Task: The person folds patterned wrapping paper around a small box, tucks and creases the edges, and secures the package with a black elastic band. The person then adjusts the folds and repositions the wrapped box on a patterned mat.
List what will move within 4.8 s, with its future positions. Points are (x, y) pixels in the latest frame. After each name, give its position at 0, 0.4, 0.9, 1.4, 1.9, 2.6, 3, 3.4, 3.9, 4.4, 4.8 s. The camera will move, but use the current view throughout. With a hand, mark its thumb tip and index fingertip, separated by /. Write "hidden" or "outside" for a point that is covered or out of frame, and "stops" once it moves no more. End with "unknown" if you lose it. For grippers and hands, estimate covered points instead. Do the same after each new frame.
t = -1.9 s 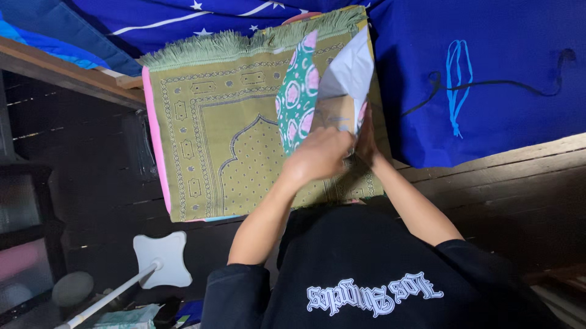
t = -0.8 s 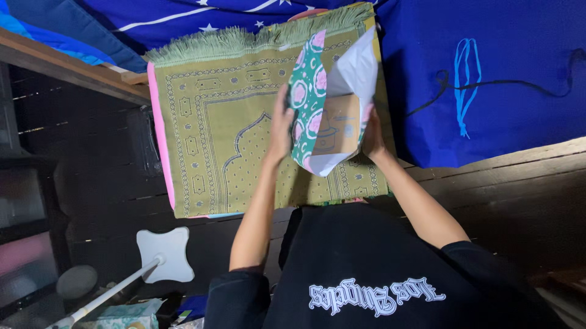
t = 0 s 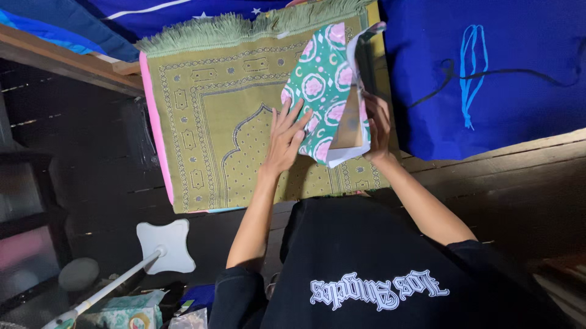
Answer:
left hand: (302, 131)/(310, 111) (301, 137)/(312, 108) (306, 138)/(325, 122) (317, 129)/(327, 108) (320, 133)/(326, 108) (286, 101)/(275, 79) (275, 94)/(287, 101) (274, 117)/(287, 120) (282, 134)/(294, 135) (281, 124)/(288, 120) (290, 103)/(286, 94)
right hand: (372, 121)/(363, 99) (372, 118)/(361, 99) (375, 122)/(371, 96) (370, 128)/(376, 106) (376, 122)/(371, 94) (374, 120)/(373, 101) (348, 145)/(364, 118) (360, 120)/(368, 108) (364, 114)/(367, 103) (363, 127)/(366, 116) (353, 158)/(366, 128)

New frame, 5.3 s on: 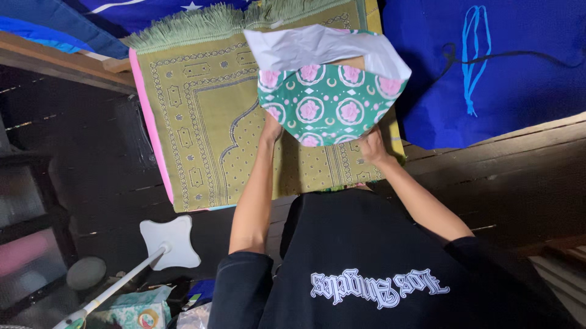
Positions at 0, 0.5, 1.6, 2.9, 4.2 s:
cardboard box in green and pink wrapping paper: (330, 87) (331, 93) (309, 94) (290, 104) (313, 118)
black elastic band: (504, 54) (504, 54) (504, 54) (494, 71) (374, 166)
left hand: (288, 102)/(288, 90) (292, 107)/(286, 94) (286, 142)/(283, 127) (291, 173)/(288, 166) (316, 180)/(318, 183)
right hand: (358, 132)/(354, 116) (373, 122)/(384, 114) (354, 81)/(336, 84) (411, 113)/(409, 109) (379, 162)/(378, 161)

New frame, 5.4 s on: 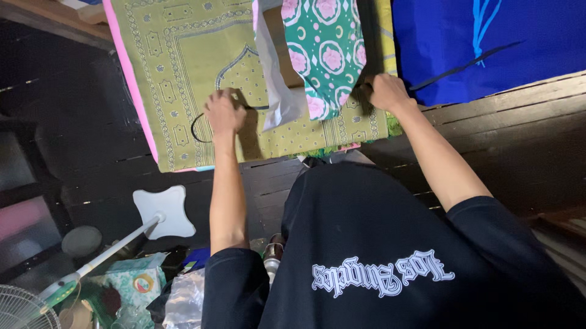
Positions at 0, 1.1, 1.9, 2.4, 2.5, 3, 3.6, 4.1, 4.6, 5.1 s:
cardboard box in green and pink wrapping paper: (309, 57) (317, 67) (320, 59) (315, 35) (314, 32) (315, 37) (315, 34) (318, 40) stops
black elastic band: (252, 108) (238, 80) stops
left hand: (237, 107)/(232, 92) (270, 74)/(287, 70) (277, 78)/(286, 77) (278, 57)/(290, 58) (280, 57)/(291, 59) (282, 72)/(275, 63) (277, 70)/(273, 61) (280, 75)/(281, 60) (281, 65)/(281, 63) (273, 52)/(281, 57)
right hand: (366, 90)/(366, 85) (375, 57)/(357, 58) (362, 64)/(352, 61) (359, 31)/(346, 32) (359, 27)/(346, 27) (354, 48)/(354, 37) (354, 52)/(350, 38) (355, 58)/(349, 44) (355, 48)/(354, 38) (357, 40)/(357, 34)

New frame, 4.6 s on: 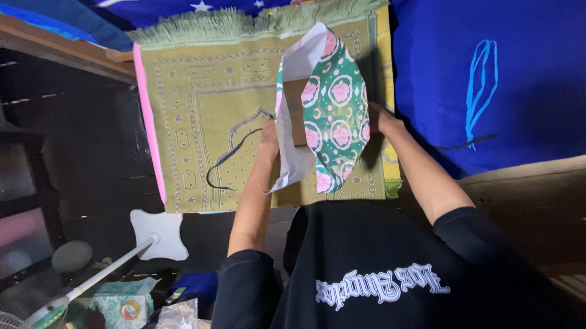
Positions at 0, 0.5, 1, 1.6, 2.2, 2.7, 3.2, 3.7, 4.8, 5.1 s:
cardboard box in green and pink wrapping paper: (320, 110) (319, 113) (322, 115) (318, 109) (323, 111) (320, 115) (315, 123) (328, 124) (310, 108) (311, 105)
black elastic band: (247, 136) (247, 136) (237, 146) (242, 121) stops
left hand: (286, 126)/(287, 124) (281, 116)/(287, 121) (274, 127)/(274, 120) (292, 118)/(281, 91) (306, 133)/(278, 84) (278, 131)/(275, 95) (276, 109)/(265, 84) (286, 80)/(292, 65) (296, 154)/(283, 131) (298, 145)/(293, 139)
right hand: (354, 120)/(353, 111) (356, 115)/(356, 108) (360, 114)/(362, 103) (339, 116)/(355, 80) (325, 161)/(351, 94) (336, 154)/(331, 126) (340, 115)/(354, 90) (352, 72)/(352, 78) (370, 107)/(361, 92) (369, 108)/(359, 91)

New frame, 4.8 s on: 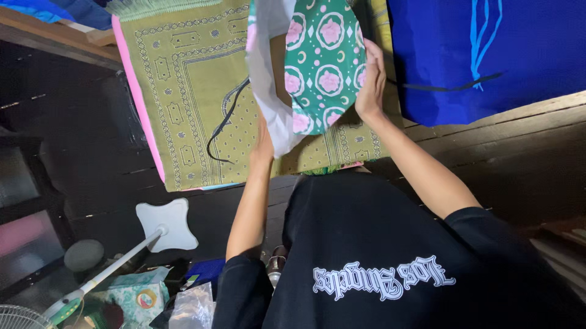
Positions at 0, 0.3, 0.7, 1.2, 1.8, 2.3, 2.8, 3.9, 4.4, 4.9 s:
left hand: (297, 119)/(280, 95) (298, 109)/(292, 103) (297, 109)/(290, 100) (278, 96)/(290, 92) (284, 99)/(294, 95) (287, 100)/(295, 94) (289, 99)/(296, 93) (286, 65)/(292, 58) (285, 69)/(290, 62) (272, 73)/(261, 54)
right hand: (373, 57)/(362, 42) (372, 58)/(360, 41) (374, 55)/(361, 42) (368, 57)/(357, 59) (363, 57)/(357, 56) (364, 55)/(351, 55) (364, 55)/(353, 56) (352, 16)/(330, 29) (354, 23)/(342, 27) (364, 28)/(354, 23)

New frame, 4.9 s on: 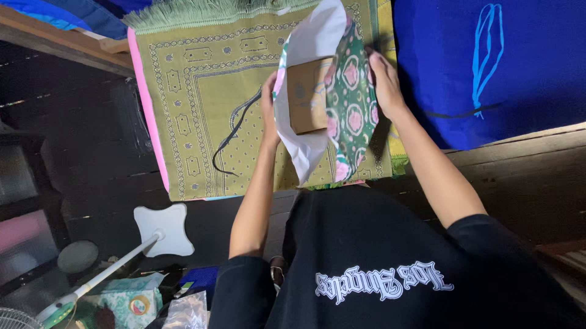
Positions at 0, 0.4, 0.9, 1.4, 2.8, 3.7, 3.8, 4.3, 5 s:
cardboard box in green and pink wrapping paper: (324, 93) (331, 91) (332, 93) (327, 99) (322, 89) (329, 87) (331, 91) (332, 86) (342, 90)
left hand: (284, 93)/(274, 75) (303, 112)/(293, 78) (293, 115)/(288, 90) (320, 166)/(306, 148) (318, 119)/(283, 92) (303, 132)/(300, 84) (289, 127)/(294, 80) (294, 106)/(296, 73) (286, 88)/(287, 51)
right hand: (374, 57)/(364, 52) (376, 91)/(372, 56) (394, 88)/(377, 59) (379, 109)/(374, 79) (364, 137)/(370, 92) (357, 113)/(350, 82) (361, 107)/(354, 78) (328, 110)/(361, 71) (400, 87)/(405, 52)

